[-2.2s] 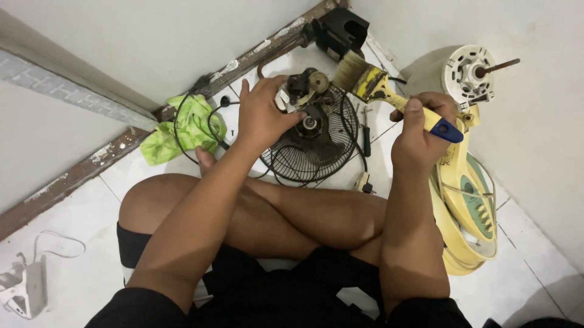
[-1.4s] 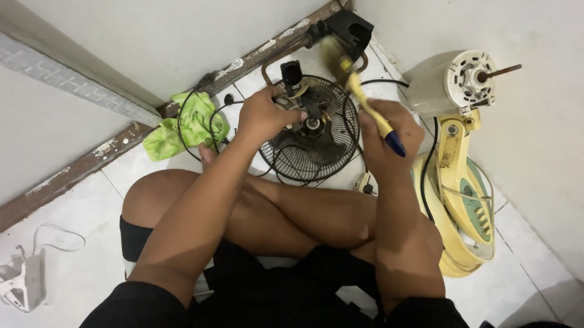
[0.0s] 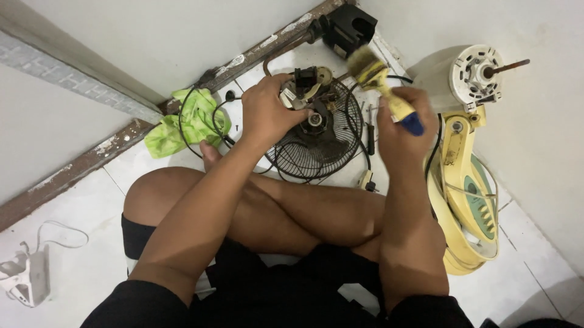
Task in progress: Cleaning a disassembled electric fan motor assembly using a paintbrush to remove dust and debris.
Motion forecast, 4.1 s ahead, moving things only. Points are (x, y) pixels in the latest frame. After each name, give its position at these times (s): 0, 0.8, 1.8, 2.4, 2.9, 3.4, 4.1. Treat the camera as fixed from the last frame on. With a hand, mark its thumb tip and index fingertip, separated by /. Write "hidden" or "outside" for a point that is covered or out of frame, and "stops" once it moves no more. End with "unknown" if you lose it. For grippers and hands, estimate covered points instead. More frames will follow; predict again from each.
yellow paintbrush with blue tip: (385, 89) (387, 97) (436, 94) (441, 99) (417, 98) (431, 98) (421, 119)
dusty fan motor assembly: (308, 89) (310, 96) (318, 88) (296, 76) (290, 72) (311, 84) (317, 97)
left hand: (310, 109)/(287, 77) (312, 116)/(296, 81) (313, 115)/(299, 73) (297, 107)/(287, 82) (280, 88)/(288, 74) (309, 116)/(298, 79) (314, 126)/(303, 82)
right hand: (386, 101)/(395, 95) (388, 101)/(396, 96) (450, 115)/(463, 103) (472, 110)/(474, 108) (450, 110)/(444, 105) (451, 108)/(463, 105) (445, 119)/(448, 119)

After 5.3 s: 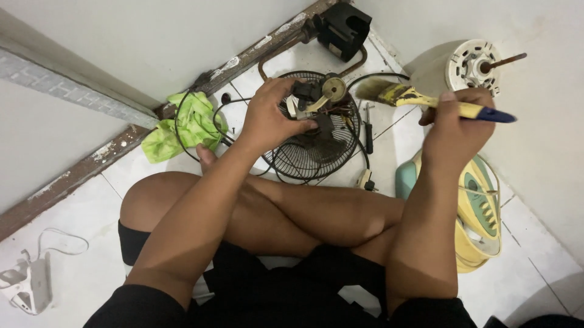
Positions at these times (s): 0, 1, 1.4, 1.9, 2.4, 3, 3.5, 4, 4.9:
yellow paintbrush with blue tip: (431, 102) (416, 97) (400, 109) (397, 106) (395, 111) (414, 105) (410, 109) (402, 117) (402, 116)
right hand: (450, 97)/(456, 104) (430, 95)/(435, 98) (407, 99)/(412, 111) (407, 94)/(411, 108) (404, 106)/(412, 111) (428, 101)/(434, 108) (422, 107)/(429, 115) (419, 112)/(424, 116) (418, 109)/(424, 113)

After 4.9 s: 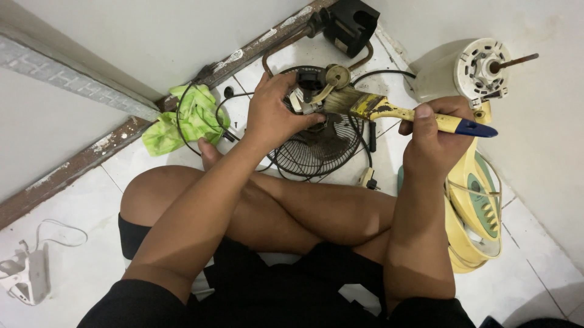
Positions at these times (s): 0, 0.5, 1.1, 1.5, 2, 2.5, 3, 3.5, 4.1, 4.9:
yellow paintbrush with blue tip: (408, 115) (405, 112) (420, 111) (407, 102) (421, 112) (414, 114) (424, 114) (425, 113) (408, 101) (400, 124)
right hand: (425, 109)/(431, 113) (416, 110)/(424, 116) (439, 109)/(444, 115) (411, 99)/(421, 106) (439, 109)/(443, 118) (433, 112)/(440, 118) (448, 112)/(452, 118) (449, 112)/(452, 115) (414, 101)/(421, 109) (408, 118)/(409, 123)

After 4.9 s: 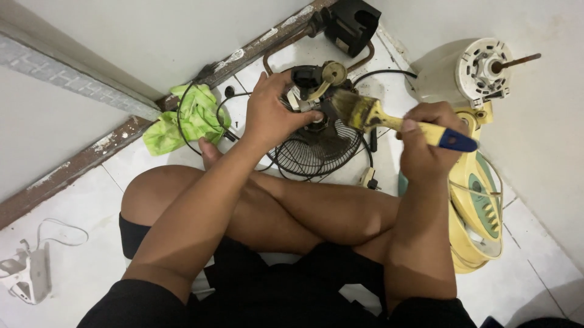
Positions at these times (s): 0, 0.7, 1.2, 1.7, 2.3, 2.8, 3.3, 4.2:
yellow paintbrush with blue tip: (400, 124) (399, 123) (412, 102) (419, 107) (418, 93) (424, 88) (439, 95) (411, 98)
dusty fan motor assembly: (317, 88) (318, 89) (315, 87) (314, 86) (316, 85) (314, 85) (309, 87) (292, 70)
left hand: (323, 117)/(301, 77) (315, 118)/(300, 78) (317, 117)/(300, 78) (317, 118)/(299, 76) (317, 116)/(298, 76) (315, 116)/(297, 81) (311, 118)/(299, 84) (276, 76)/(289, 78)
right hand: (408, 118)/(409, 123) (410, 126)/(411, 122) (436, 109)/(437, 104) (444, 117)/(446, 109) (435, 95)/(442, 98) (435, 97)/(450, 97) (467, 94)/(471, 103) (441, 98)/(443, 100)

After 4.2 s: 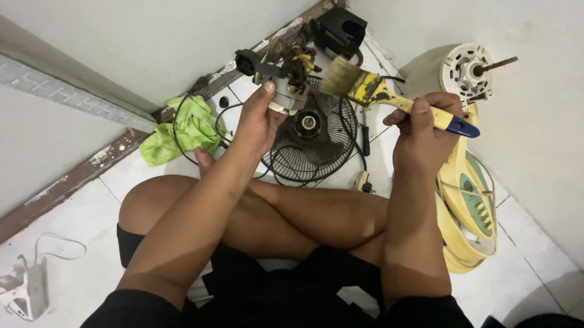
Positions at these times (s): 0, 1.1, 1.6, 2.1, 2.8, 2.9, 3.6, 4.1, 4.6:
yellow paintbrush with blue tip: (398, 101) (371, 93) (403, 100) (385, 103) (383, 108) (359, 112) (374, 110) (359, 110) (343, 118)
dusty fan motor assembly: (283, 77) (284, 79) (291, 89) (297, 91) (282, 82) (282, 80) (279, 80) (268, 75) (266, 75)
left hand: (267, 84)/(280, 85) (249, 80)/(283, 78) (260, 86)/(294, 79) (263, 90)/(300, 89) (263, 88)/(284, 82) (261, 87)/(286, 82) (273, 88)/(285, 87) (252, 78)/(275, 80) (254, 74)/(275, 77)
right hand: (426, 100)/(428, 101) (393, 95)/(394, 98) (434, 93)/(432, 100) (409, 93)/(408, 106) (409, 105)/(411, 112) (372, 107)/(376, 116) (410, 102)/(398, 109) (373, 99)/(376, 105) (357, 116)/(359, 114)

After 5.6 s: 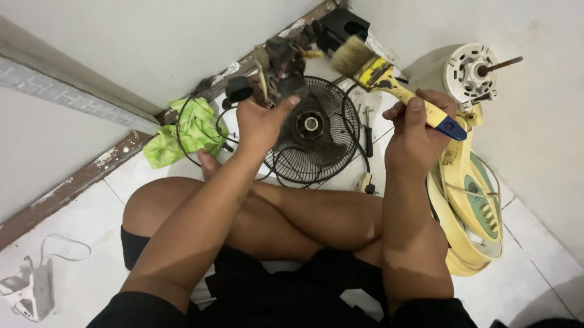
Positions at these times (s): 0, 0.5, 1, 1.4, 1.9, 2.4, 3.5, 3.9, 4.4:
yellow paintbrush with blue tip: (397, 89) (387, 102) (355, 128) (342, 122) (353, 123) (359, 127) (325, 137) (328, 135) (384, 124)
dusty fan motor assembly: (276, 72) (294, 85) (289, 79) (295, 82) (302, 84) (299, 85) (299, 83) (305, 85) (272, 72)
left hand: (299, 99)/(276, 87) (308, 107)/(273, 76) (297, 99)/(266, 72) (295, 98)/(269, 75) (306, 98)/(277, 78) (300, 103)/(287, 69) (295, 102)/(275, 60) (301, 103)/(281, 63) (269, 78)/(258, 81)
right hand: (420, 96)/(426, 94) (390, 119)/(408, 113) (364, 133)/(370, 134) (346, 125)/(351, 125) (356, 119)/(361, 124) (365, 156)/(378, 147) (328, 146)/(328, 141) (331, 146)/(334, 140) (401, 137)/(401, 130)

